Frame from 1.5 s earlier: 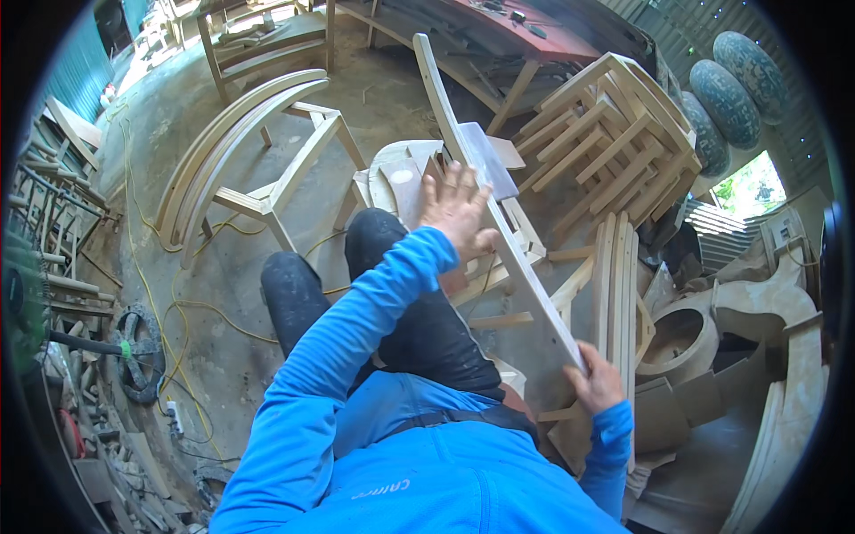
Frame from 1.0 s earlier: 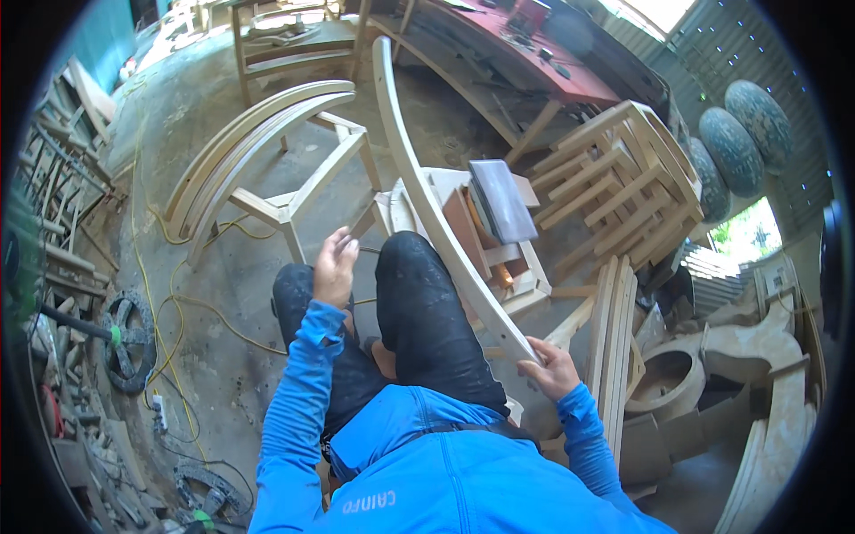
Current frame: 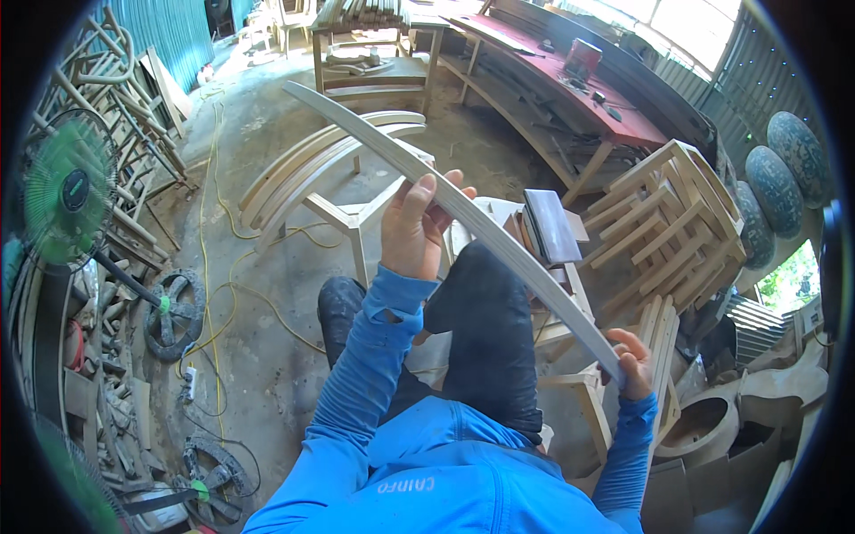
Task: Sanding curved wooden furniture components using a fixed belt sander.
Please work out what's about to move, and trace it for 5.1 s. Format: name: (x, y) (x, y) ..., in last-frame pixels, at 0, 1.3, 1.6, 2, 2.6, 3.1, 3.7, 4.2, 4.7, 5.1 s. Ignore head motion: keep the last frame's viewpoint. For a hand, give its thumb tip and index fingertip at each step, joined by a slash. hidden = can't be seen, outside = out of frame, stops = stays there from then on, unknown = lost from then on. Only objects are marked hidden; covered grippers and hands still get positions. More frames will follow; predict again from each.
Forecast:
curved wooden slat: (465, 214) (699, 305) (618, 270) (566, 323) (585, 377) (578, 315) (579, 346) (588, 324) (665, 292) (625, 293)
left hand: (425, 178)/(434, 166) (652, 220)/(673, 207) (637, 333)/(642, 314) (587, 314)/(581, 325) (576, 293)/(573, 260) (551, 212)/(549, 189) (579, 280)/(579, 256) (581, 253)/(574, 230) (621, 247)/(601, 251) (594, 229)/(582, 226)
right hand: (628, 358)/(612, 331) (699, 483)/(715, 449) (584, 464)/(598, 450) (565, 443)/(580, 433) (604, 473)/(621, 449) (590, 373)/(605, 353) (588, 477)/(592, 460) (588, 442)/(598, 427) (745, 407)/(747, 398) (651, 421)/(660, 414)

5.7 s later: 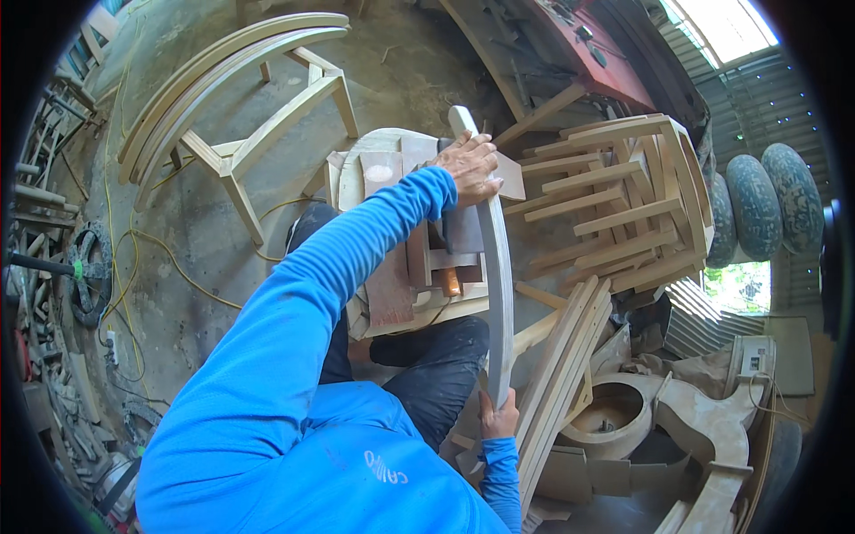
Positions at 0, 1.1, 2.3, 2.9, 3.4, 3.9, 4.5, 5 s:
curved wooden slat: (501, 294) (648, 351) (697, 193) (648, 318) (688, 215) (571, 316) (650, 366) (598, 330)
left hand: (499, 184)/(491, 165) (596, 287)/(598, 266) (619, 206)/(601, 182) (593, 255)/(587, 229) (597, 218)/(589, 189) (545, 235)/(546, 223) (592, 314)/(596, 292) (538, 244)/(547, 222)
right hand: (482, 397)/(495, 388) (632, 520)/(657, 503) unknown

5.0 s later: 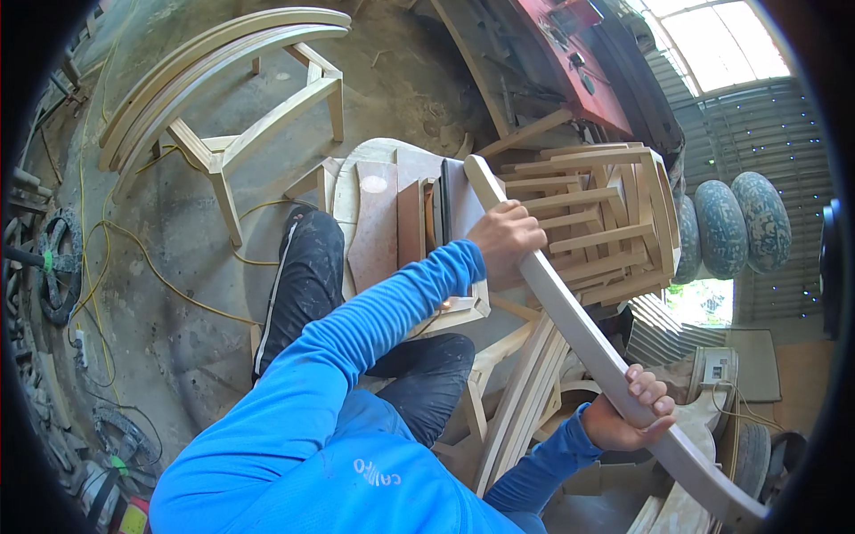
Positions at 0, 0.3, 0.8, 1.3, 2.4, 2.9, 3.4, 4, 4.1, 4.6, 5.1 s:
curved wooden slat: (588, 344) (631, 343) (663, 213) (595, 327) (616, 165) (575, 357) (532, 372) (488, 344) (506, 370) (624, 326) (509, 321)
left hand: (530, 265)/(543, 247) (556, 285)/(554, 270) (590, 257)/(580, 236) (541, 254)/(538, 247) (574, 239)/(556, 227) (573, 337)/(595, 278) (532, 283)/(519, 284) (513, 283)/(497, 267) (523, 310)/(504, 282) (547, 286)/(551, 266) (496, 288)/(517, 250)
right hand: (674, 421)/(658, 411) (741, 383)/(724, 385) (754, 114)/(752, 125) (689, 405)/(678, 399) (638, 72)/(638, 84) (569, 386)/(572, 371) (522, 433)/(534, 423) (468, 401)/(487, 393) (489, 421)/(508, 410) (655, 396)/(662, 380) (490, 387)/(509, 383)

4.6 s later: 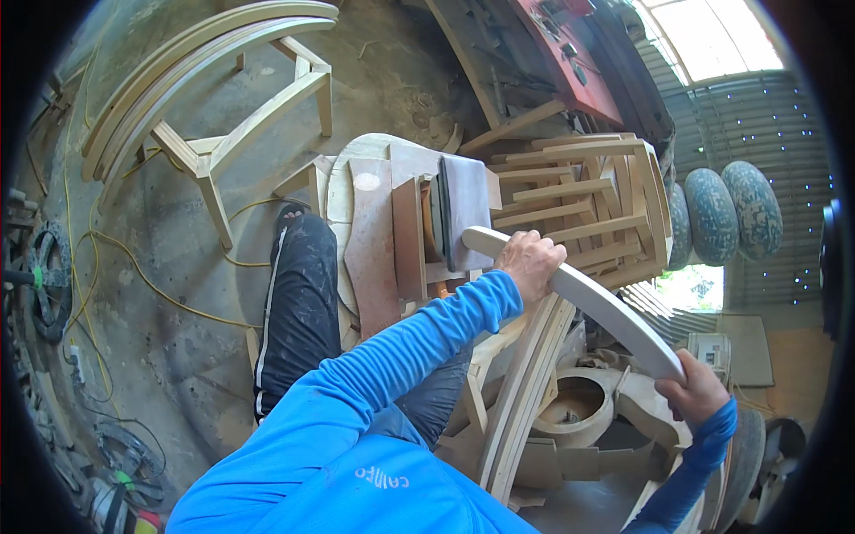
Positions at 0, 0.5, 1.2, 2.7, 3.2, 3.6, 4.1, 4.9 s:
curved wooden slat: (625, 323) (510, 319) (509, 354) (650, 275) (621, 316) (630, 154) (641, 202) (534, 379)
left hand: (548, 284)/(552, 264) (497, 286)/(517, 247) (519, 317)/(512, 254) (574, 265)/(571, 246) (557, 273)/(556, 258) (579, 213)/(565, 193) (579, 219)/(572, 202) (522, 296)/(512, 269)
right hand: (655, 390)/(662, 375) (492, 384)/(511, 378) (489, 406)/(510, 394) (760, 276)/(754, 272) (717, 347)/(702, 350) (681, 60)/(673, 56) (746, 138)/(738, 142) (543, 420)/(561, 404)

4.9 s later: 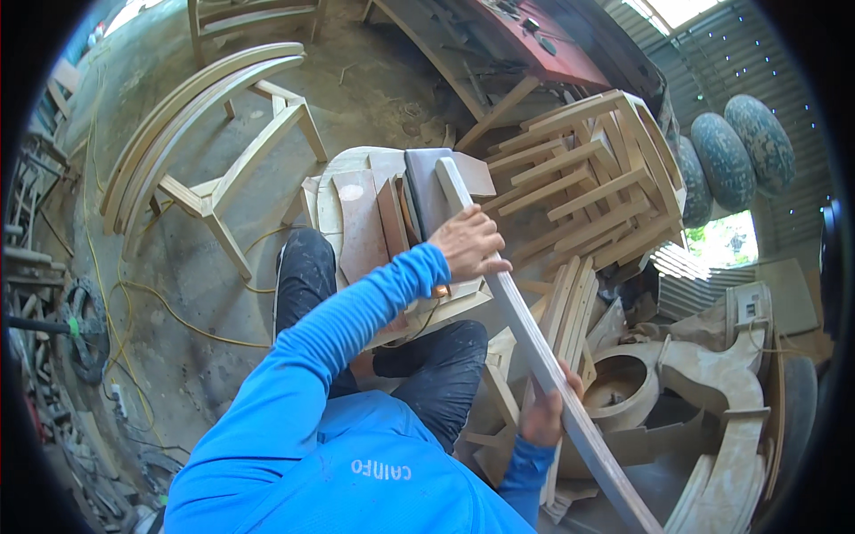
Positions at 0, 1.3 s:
curved wooden slat: (537, 354) (509, 342)
left hand: (509, 268)/(497, 244) (451, 182)/(446, 145)
right hand: (554, 398)/(574, 379) (573, 507)/(589, 495)

